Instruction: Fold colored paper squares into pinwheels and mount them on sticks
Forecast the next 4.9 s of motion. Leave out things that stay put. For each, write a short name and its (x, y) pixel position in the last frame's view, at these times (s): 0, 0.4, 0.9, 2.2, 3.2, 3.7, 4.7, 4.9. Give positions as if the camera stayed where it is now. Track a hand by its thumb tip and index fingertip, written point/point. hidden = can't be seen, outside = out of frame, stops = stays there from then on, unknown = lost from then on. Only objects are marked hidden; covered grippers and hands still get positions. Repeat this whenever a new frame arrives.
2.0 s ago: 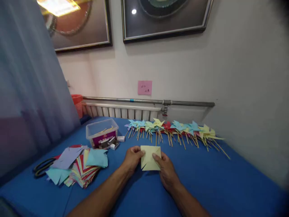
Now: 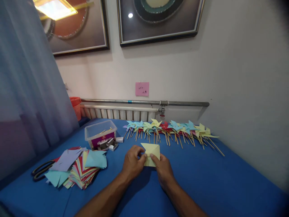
yellow paper square (pinwheel): (151, 154) (148, 156) (147, 156) (148, 158) (148, 162) stops

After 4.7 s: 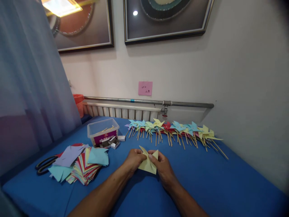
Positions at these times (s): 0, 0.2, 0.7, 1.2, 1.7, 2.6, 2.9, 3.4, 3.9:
yellow paper square (pinwheel): (149, 161) (149, 161) (149, 161) (149, 161) (149, 162) (144, 154) (147, 156) (148, 158) (149, 159)
left hand: (148, 158)/(146, 157) (148, 158)/(145, 158) (148, 159)/(145, 159) (149, 158)/(145, 159) (150, 157)/(145, 159) (144, 152)/(142, 152) (147, 154)/(143, 155) (149, 157)/(145, 157) (151, 155)/(146, 158)

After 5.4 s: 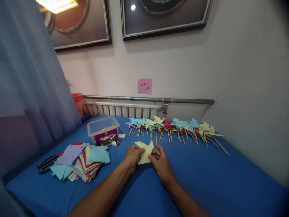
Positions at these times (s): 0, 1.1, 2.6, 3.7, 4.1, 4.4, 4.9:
yellow paper square (pinwheel): (145, 153) (146, 148) (150, 153) stops
left hand: (147, 149)/(142, 150) (147, 148)/(143, 152) (150, 151)/(146, 154) (116, 141)/(117, 142) (115, 141)/(115, 142) (115, 144)/(116, 145) (115, 143)/(115, 145)
right hand: (149, 154)/(152, 143) (148, 153)/(148, 158) (149, 151)/(147, 151) (152, 150)/(150, 151) (152, 150)/(150, 150) unknown

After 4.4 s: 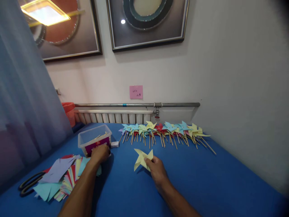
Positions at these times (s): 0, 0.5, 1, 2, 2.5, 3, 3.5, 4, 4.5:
left hand: (107, 153)/(108, 154) (108, 152)/(107, 154) (108, 148)/(108, 149) (126, 164)/(129, 167) (124, 158)/(126, 160) (128, 160)/(129, 162) stops

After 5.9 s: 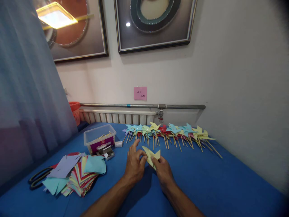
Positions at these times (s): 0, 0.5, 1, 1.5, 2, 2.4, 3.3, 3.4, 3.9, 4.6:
yellow paper square (pinwheel): (151, 157) (149, 159) (149, 159) (148, 159) (149, 160) (148, 161) (148, 161) (148, 160) (145, 161) (146, 160)
right hand: (150, 155)/(149, 154) (147, 155)/(146, 155) (147, 155)/(145, 156) (146, 157)/(145, 156) stops

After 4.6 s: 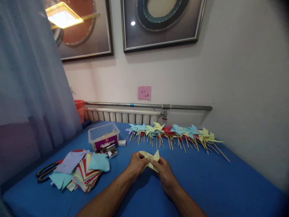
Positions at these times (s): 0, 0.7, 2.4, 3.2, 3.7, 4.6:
yellow paper square (pinwheel): (150, 160) (151, 161) (149, 164) (153, 156) stops
thin wooden stick: hidden hidden hidden (139, 149) (141, 152) (143, 154)
left hand: (152, 160)/(151, 160) (152, 160)/(150, 160) (104, 128)/(104, 128) (140, 147)/(140, 151) (142, 152)/(140, 154) (143, 154)/(144, 157)
right hand: (150, 157)/(148, 155) (149, 159)/(149, 155) (148, 161)/(150, 160) (153, 155)/(154, 153) stops

